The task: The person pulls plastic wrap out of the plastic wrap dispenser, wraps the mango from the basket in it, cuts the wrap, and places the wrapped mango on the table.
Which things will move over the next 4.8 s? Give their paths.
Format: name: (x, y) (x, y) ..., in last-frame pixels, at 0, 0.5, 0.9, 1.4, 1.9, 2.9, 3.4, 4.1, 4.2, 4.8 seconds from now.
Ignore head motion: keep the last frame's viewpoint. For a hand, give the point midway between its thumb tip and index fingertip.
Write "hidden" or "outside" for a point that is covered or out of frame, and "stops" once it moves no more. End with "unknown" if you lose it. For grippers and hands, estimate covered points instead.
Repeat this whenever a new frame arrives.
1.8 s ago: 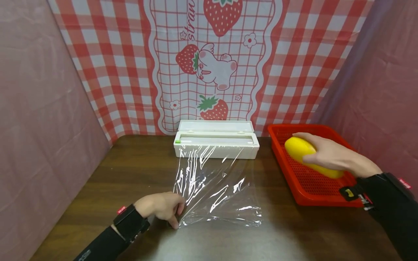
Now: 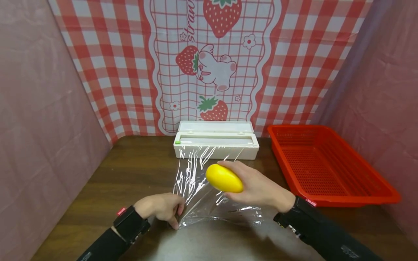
yellow mango: (225, 179) (215, 190) (211, 202) (212, 212) (216, 218) (215, 222) (211, 216) (212, 216) stops
clear plastic wrap sheet: (212, 191) (216, 176) (216, 181) stops
left hand: (182, 221) (183, 221) (183, 220) (183, 220) (182, 219) (182, 219) (183, 219) (194, 209) (201, 208) (209, 213)
right hand: (225, 179) (215, 193) (211, 205) (213, 216) (216, 221) (215, 224) (212, 221) (214, 222) (214, 221) (222, 217)

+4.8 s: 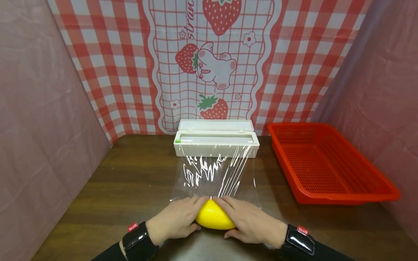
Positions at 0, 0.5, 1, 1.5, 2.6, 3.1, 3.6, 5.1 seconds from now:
yellow mango: (215, 215) (218, 215) (219, 214) (219, 213) (219, 203) (219, 197) (219, 193) (218, 188)
clear plastic wrap sheet: (216, 183) (217, 183) (217, 182) (217, 181) (217, 177) (217, 174) (217, 171) (217, 168)
left hand: (209, 212) (207, 211) (205, 211) (205, 210) (203, 197) (202, 190) (204, 187) (214, 182)
right hand: (222, 215) (234, 213) (238, 208) (238, 208) (239, 198) (237, 192) (237, 187) (231, 188)

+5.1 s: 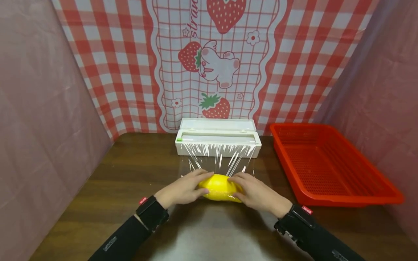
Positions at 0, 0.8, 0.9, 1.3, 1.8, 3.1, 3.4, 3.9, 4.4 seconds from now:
yellow mango: (220, 188) (221, 183) (221, 182) (218, 179) (216, 174) (221, 164) (221, 162) stops
clear plastic wrap sheet: (219, 168) (219, 166) (219, 166) (219, 164) (218, 162) stops
left hand: (216, 182) (216, 174) (215, 173) (216, 170) (214, 160) (220, 161) (221, 157) (220, 153) (219, 151)
right hand: (233, 188) (234, 179) (235, 176) (229, 181) (227, 177) (231, 163) stops

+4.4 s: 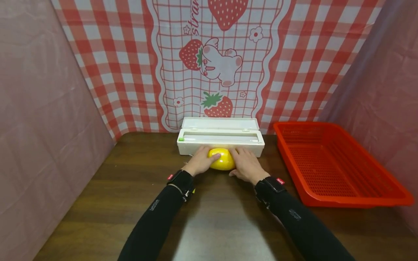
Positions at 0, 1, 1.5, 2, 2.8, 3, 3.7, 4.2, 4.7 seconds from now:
clear plastic wrap sheet: (222, 159) (222, 158) (222, 158) (222, 159) (222, 159) (217, 160) (205, 161) stops
left hand: (221, 151) (222, 150) (221, 149) (220, 149) (217, 150) (208, 152) (189, 138) stops

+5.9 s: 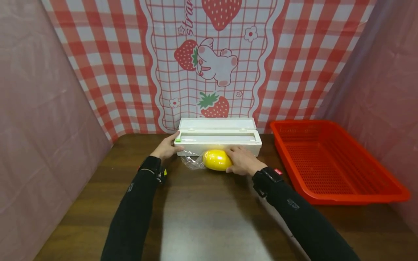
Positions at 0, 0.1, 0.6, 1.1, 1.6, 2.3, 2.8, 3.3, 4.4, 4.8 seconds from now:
yellow mango: (218, 160) (218, 160) (233, 157) stops
right hand: (228, 159) (229, 160) (223, 153) (197, 141) (182, 142) (182, 144) (183, 144) (190, 143) stops

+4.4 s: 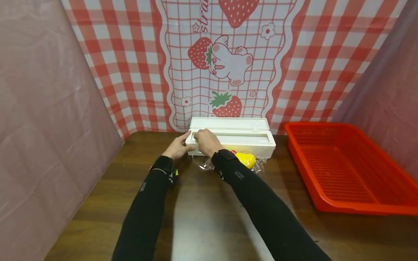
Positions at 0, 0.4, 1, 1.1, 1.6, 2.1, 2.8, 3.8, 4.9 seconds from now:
green cutter slider: (195, 139) (196, 139) (200, 140) (201, 140) (203, 140) (204, 140) (212, 140) (212, 140) (216, 140)
right hand: (203, 142) (203, 142) (207, 142) (207, 142) (210, 142) (212, 143) (218, 142) (218, 143) (222, 143)

